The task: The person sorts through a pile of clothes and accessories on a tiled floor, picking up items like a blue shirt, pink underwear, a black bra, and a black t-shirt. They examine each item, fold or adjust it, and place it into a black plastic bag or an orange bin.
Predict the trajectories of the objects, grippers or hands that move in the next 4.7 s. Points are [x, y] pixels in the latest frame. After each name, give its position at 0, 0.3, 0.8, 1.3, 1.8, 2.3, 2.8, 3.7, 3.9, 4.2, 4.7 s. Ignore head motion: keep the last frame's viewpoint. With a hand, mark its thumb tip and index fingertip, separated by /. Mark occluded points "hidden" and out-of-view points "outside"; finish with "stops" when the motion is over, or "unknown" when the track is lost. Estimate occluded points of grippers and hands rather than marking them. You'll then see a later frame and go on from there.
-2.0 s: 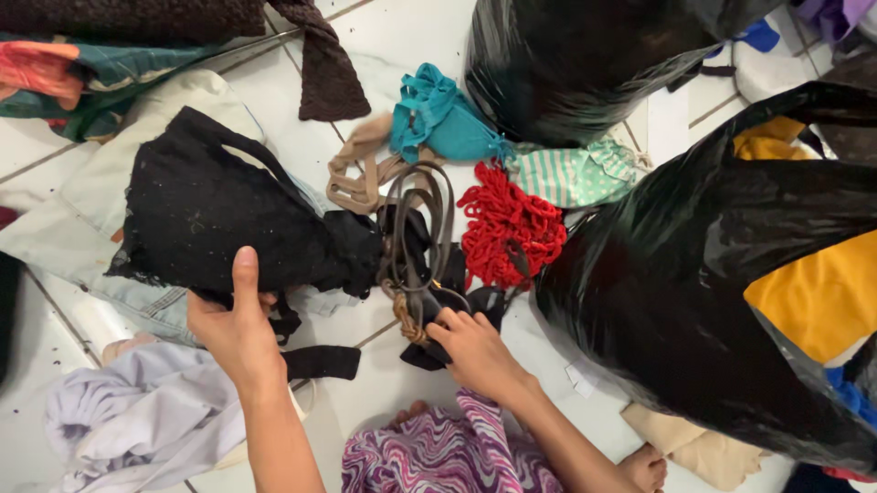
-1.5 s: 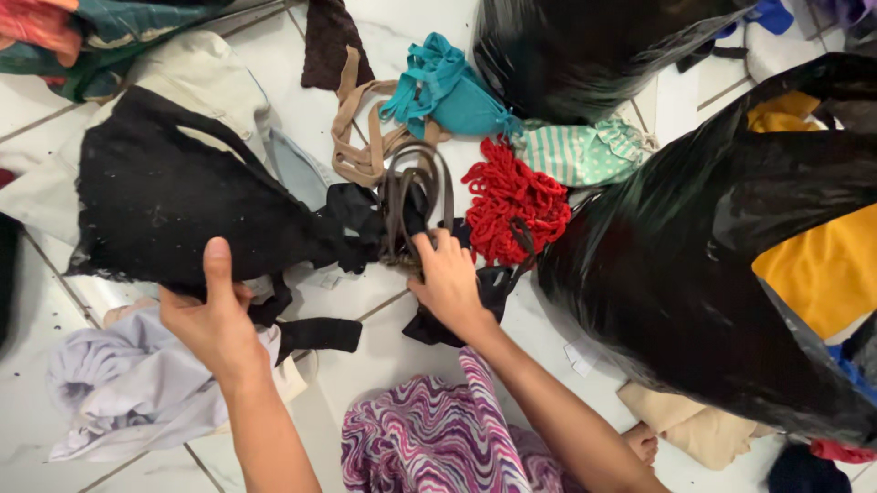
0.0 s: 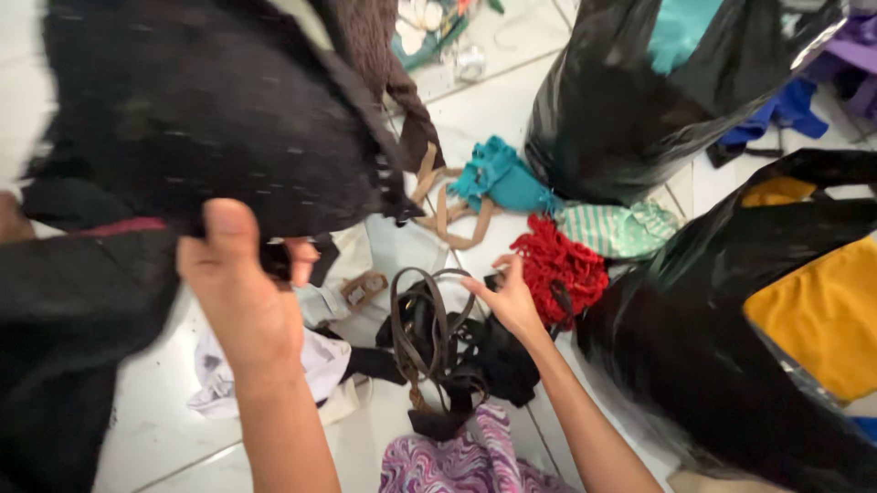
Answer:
black bra with cream lining: [219, 116] [439, 194] [409, 236] [432, 256] [465, 268] [463, 278] [468, 284] [465, 289] [480, 308] [504, 330] [502, 339]
small black thread snips: [562, 297] [546, 235] [543, 206] hidden hidden hidden hidden hidden hidden hidden hidden
left hand: [228, 199]/[278, 217] [393, 255]/[392, 253] [370, 251]/[378, 239] [335, 219]/[317, 230] [312, 230]/[322, 252] [330, 239]/[343, 251] [358, 258]/[374, 265] [350, 257]/[360, 276] [420, 277]/[395, 249] [500, 296]/[505, 246] [518, 271]/[514, 276]
right hand: [471, 285]/[497, 270] [527, 234]/[529, 230] [506, 236]/[532, 198] [529, 211]/[529, 214] [570, 231]/[560, 237] [571, 232]/[563, 231] [569, 234]/[559, 238] [572, 239]/[566, 246] [565, 263]/[571, 269] [547, 292]/[570, 285] [534, 317]/[530, 268]

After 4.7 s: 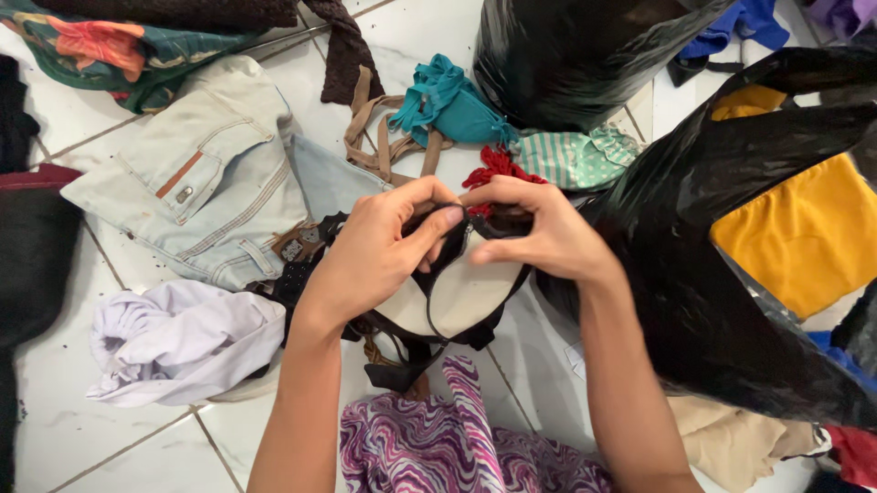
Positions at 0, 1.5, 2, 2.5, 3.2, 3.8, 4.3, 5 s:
black bra with cream lining: [445, 288] [437, 216] [447, 228] [444, 233] [439, 232] [444, 237] [443, 242] [440, 246]
left hand: [456, 214]/[454, 221] [416, 298]/[420, 281] [437, 255]/[445, 270] [421, 246]/[419, 253] [422, 249]/[423, 245] [398, 282]/[414, 290] [373, 270]/[387, 281] [390, 278]/[395, 269]
right hand: [478, 262]/[473, 212] [512, 281]/[495, 273] [516, 277]/[493, 262] [529, 270]/[510, 249] [528, 264]/[508, 244] [532, 272]/[513, 260] stops

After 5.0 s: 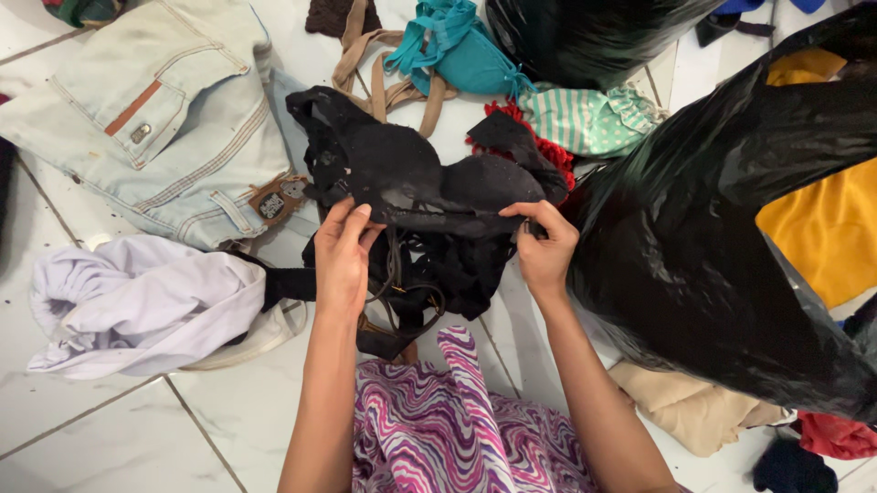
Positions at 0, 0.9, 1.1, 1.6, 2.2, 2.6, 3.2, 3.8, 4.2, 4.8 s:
black bra with cream lining: [428, 178] [419, 182] [413, 190] [412, 215] [445, 237] [455, 247] [395, 224] [388, 204] [451, 246] [460, 238]
small black thread snips: [530, 227] [513, 245] [509, 253] [516, 256] [546, 229] [552, 226] hidden hidden hidden [570, 168]
left hand: [364, 208]/[371, 197] [425, 246]/[444, 231] [439, 247]/[440, 232] [443, 252]/[446, 237] [441, 242]/[405, 219] [457, 251]/[437, 200] [325, 197]/[313, 180] [324, 264]/[283, 193] [469, 223]/[501, 169] [462, 213]/[463, 183]
right hand: [526, 227]/[509, 209] [473, 225]/[469, 183] [471, 233]/[471, 208] [477, 234]/[477, 213] [511, 221]/[501, 205] [514, 225]/[502, 212] [485, 181]/[499, 164] [464, 181]/[463, 163] [498, 229]/[488, 204] [571, 184]/[545, 167]

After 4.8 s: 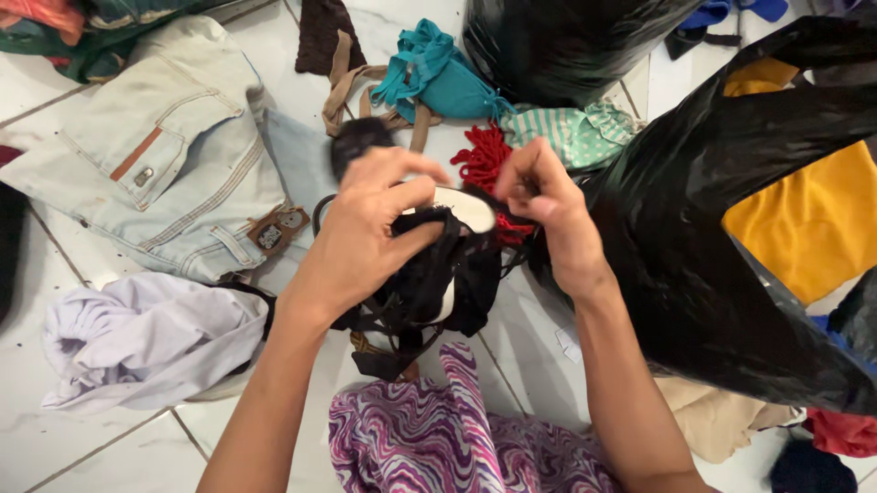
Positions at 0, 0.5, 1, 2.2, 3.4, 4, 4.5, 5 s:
black bra with cream lining: [432, 260] [411, 304] [410, 308] [416, 301] [430, 318] [426, 327] [431, 326] [429, 319]
small black thread snips: [528, 185] [465, 237] [487, 244] [494, 228] [503, 234] [522, 251] [529, 259] [510, 247]
left hand: [432, 236]/[428, 209] [439, 282]/[418, 269] [435, 279]/[422, 260] [427, 275]/[447, 265] [469, 280]/[465, 263] [468, 290]/[461, 275] [468, 286]/[462, 266] [461, 270]/[454, 261]
right hand: [530, 201]/[506, 186] [471, 245]/[473, 219] [463, 255]/[463, 241] [472, 234]/[473, 211] [511, 229]/[513, 206] [490, 265]/[503, 250] [491, 266]/[503, 257] [482, 252]/[488, 242]

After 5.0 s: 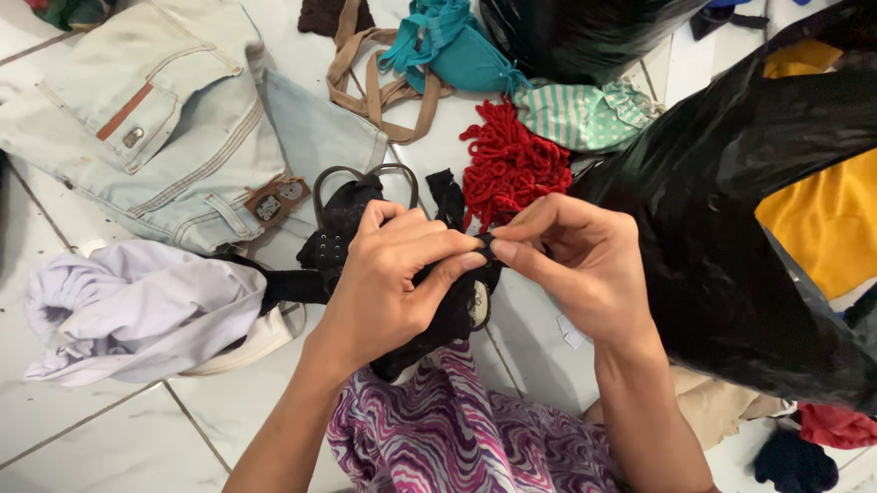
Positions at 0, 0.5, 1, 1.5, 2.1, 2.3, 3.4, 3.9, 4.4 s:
black bra with cream lining: [438, 315] [434, 322] [437, 302] [435, 312] [333, 218] [327, 219] [420, 316] [410, 314] [362, 267]
small black thread snips: [528, 244] [532, 256] [478, 235] [533, 254] [548, 261] [552, 263] [518, 253] [495, 260] hidden
left hand: [476, 265]/[469, 255] [469, 277]/[465, 269] [461, 259]/[460, 253] [482, 269]/[477, 241] [463, 275]/[481, 238] [471, 270]/[473, 243] [455, 265]/[450, 244] [442, 262]/[436, 250] [323, 243]/[322, 230]
right hand: [498, 247]/[505, 237] [488, 266]/[496, 266] [494, 238]/[499, 227] [521, 250]/[533, 235] [524, 255]/[530, 242] [513, 254]/[518, 241] [479, 249]/[478, 244] [468, 261]/[462, 253] [554, 208]/[550, 202]

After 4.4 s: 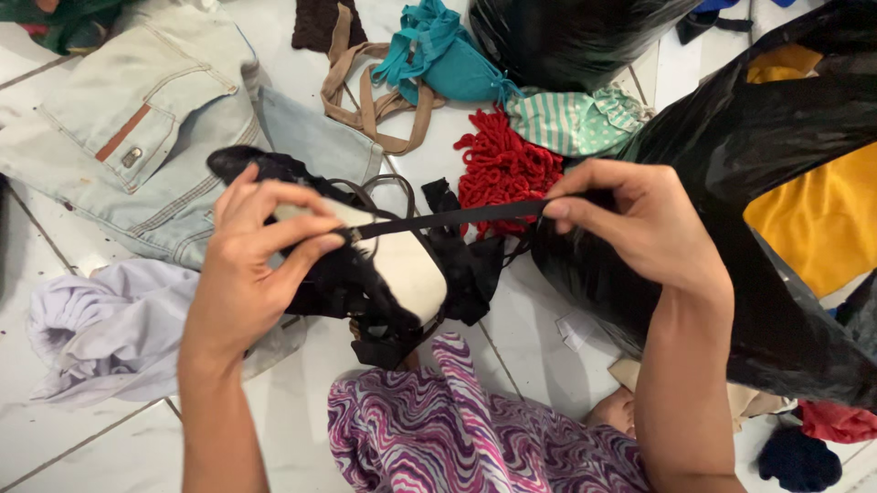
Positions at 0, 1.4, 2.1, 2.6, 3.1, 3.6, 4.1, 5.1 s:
black bra with cream lining: [370, 267] [373, 263] [398, 277] [402, 194] [461, 147] [484, 108] [478, 99] [461, 90]
left hand: [332, 244]/[331, 231] [334, 204]/[322, 208] [390, 258]/[383, 269] [413, 120]/[404, 85] [494, 105]/[472, 68] [415, 232]/[404, 226] [292, 195]/[286, 180] [477, 187]/[419, 60]
right hand: [557, 208]/[552, 203] [509, 170]/[511, 154] [401, 246]/[389, 225] [441, 110]/[441, 104] [539, 79]/[540, 85] [575, 110]/[565, 111] [568, 120]/[558, 117] [538, 125]/[521, 143]

